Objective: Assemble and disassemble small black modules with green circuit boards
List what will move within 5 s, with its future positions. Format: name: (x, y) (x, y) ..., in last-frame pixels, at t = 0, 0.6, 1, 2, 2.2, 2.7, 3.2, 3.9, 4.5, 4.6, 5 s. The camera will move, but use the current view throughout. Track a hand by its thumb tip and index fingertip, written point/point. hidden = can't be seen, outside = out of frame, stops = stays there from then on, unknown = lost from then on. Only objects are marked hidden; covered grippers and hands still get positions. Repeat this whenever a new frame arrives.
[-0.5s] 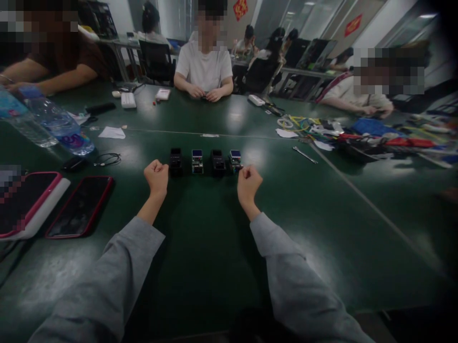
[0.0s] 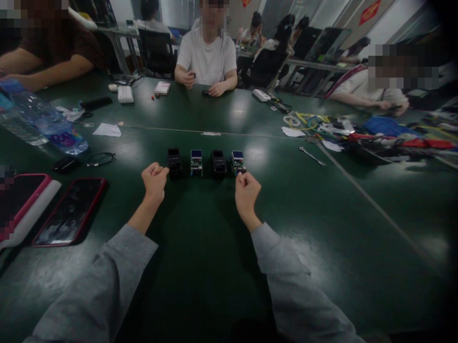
green circuit board with screen: (238, 162) (238, 162) (238, 162) (238, 162) (238, 162) (238, 162) (238, 162) (238, 162) (237, 162) (241, 168) (353, 248)
left hand: (169, 172)/(155, 177) (162, 172)/(146, 176) (162, 174)/(144, 177) (148, 166)/(141, 188) (146, 168)/(142, 189) (135, 164)/(144, 175) (143, 163)/(176, 156) (147, 155)/(148, 178) (152, 156)/(141, 169) (155, 157)/(143, 169) (156, 157)/(144, 169)
right hand: (240, 174)/(244, 187) (236, 172)/(244, 188) (227, 177)/(241, 185) (250, 193)/(250, 196) (250, 193)/(248, 197) (244, 189)/(247, 196) (268, 189)/(225, 162) (224, 180)/(241, 185) (235, 174)/(238, 161) (243, 181)/(242, 169) (357, 265)/(361, 250)

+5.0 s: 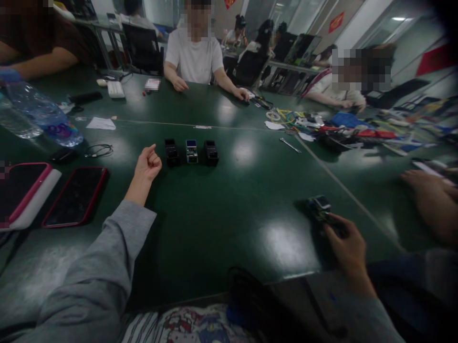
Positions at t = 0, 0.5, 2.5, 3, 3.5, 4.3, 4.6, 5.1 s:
green circuit board with screen: (191, 152) (191, 152) (191, 152) (191, 152) (191, 152) (191, 152) (201, 161) (250, 201)
black module casing: (210, 152) (210, 152) hidden hidden hidden (174, 190) stops
green circuit board with screen: (320, 209) (347, 229) (347, 229) hidden hidden hidden hidden hidden
left hand: (155, 147)/(144, 158) (156, 147)/(145, 157) (164, 147)/(150, 157) stops
right hand: (324, 224)/(327, 214) (331, 192)/(347, 179) unknown

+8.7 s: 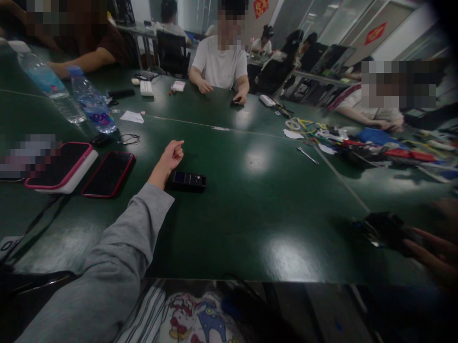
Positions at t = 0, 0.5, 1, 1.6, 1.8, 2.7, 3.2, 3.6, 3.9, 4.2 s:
black module casing: hidden hidden (364, 222) (240, 165) (201, 164) (197, 164) (200, 162) (210, 161) stops
black module casing: (189, 181) (189, 181) (189, 181) (189, 181) (189, 181) (198, 181) (200, 176) (207, 166) stops
left hand: (185, 141)/(171, 148) (185, 141)/(171, 148) (185, 141)/(171, 148) (188, 144)/(173, 150) (190, 146)/(175, 151) (188, 145)/(183, 150) (199, 153)/(199, 148) stops

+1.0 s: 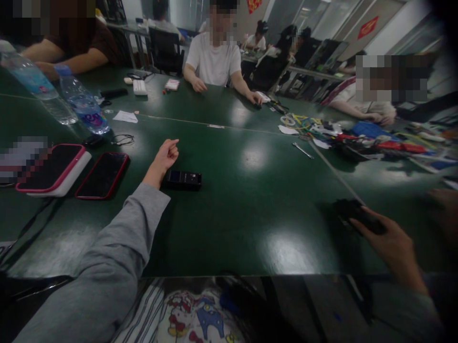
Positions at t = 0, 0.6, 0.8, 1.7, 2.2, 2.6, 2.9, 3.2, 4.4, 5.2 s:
black module casing: (358, 214) (236, 163) (197, 163) (192, 162) (196, 160) (205, 159) (206, 159) (206, 159) (207, 157) (211, 160)
black module casing: (184, 180) (184, 180) (184, 180) (194, 180) (196, 174) (203, 164) (203, 164) (203, 164) (201, 162) (199, 156)
left hand: (180, 140)/(166, 147) (183, 142)/(168, 149) (185, 144)/(170, 150) (183, 143)/(179, 148) (195, 152)/(194, 146) (194, 149)/(194, 147) (198, 151)/(197, 148) (197, 149)/(196, 149) (197, 150)/(195, 145) (193, 150)/(188, 145)
right hand: (354, 222)/(366, 209) (237, 172)/(240, 156) (203, 170)/(201, 156) (195, 192)/(201, 162) (196, 187)/(201, 168) (201, 174)/(215, 158) (202, 174)/(214, 154) (203, 174)/(212, 155) (204, 171)/(208, 157) (198, 178)/(204, 162)

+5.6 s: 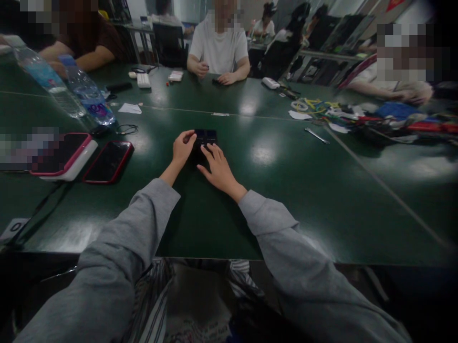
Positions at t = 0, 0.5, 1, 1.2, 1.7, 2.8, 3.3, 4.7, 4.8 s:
black module casing: (212, 139) (214, 137) (214, 137) (214, 137) (217, 148) (209, 153) (210, 153) (209, 146) (209, 145)
black module casing: (200, 141) (203, 135) (201, 134) (200, 133) (192, 133) (185, 136) stops
left hand: (194, 135)/(195, 132) (206, 142)/(210, 136) (206, 143)/(212, 139) (205, 143)/(211, 139) (201, 142)/(212, 137) (209, 140)/(207, 140) (209, 140)/(207, 141) (210, 138)/(205, 132) (209, 136)/(203, 131)
right hand: (199, 166)/(200, 147) (202, 166)/(204, 145) (208, 162)/(204, 147) (207, 161)/(204, 145) (213, 151)/(212, 145) (204, 164)/(209, 142) (207, 163)/(209, 143) (208, 152)/(215, 141) (209, 152)/(216, 141)

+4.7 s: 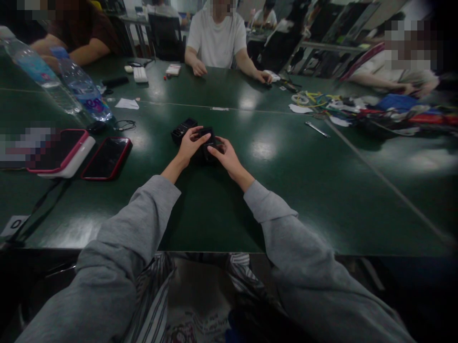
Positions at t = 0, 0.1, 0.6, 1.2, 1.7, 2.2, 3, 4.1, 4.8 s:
black module casing: (208, 140) (208, 139) (209, 138) (206, 142) (206, 143) (206, 143) (206, 138) (251, 132) (251, 138)
left hand: (210, 133)/(204, 126) (208, 131)/(202, 125) (209, 129)/(217, 138) (204, 128)/(209, 136) (205, 129)/(209, 134) (203, 127)/(210, 134) (193, 122)/(212, 132) stops
right hand: (208, 147)/(214, 136) (208, 146)/(215, 135) (213, 142)/(218, 134) (206, 153)/(207, 134) (208, 154)/(207, 134) (207, 154)/(206, 134) (207, 149)/(207, 130) (250, 139)/(257, 128) (229, 137)/(229, 122)

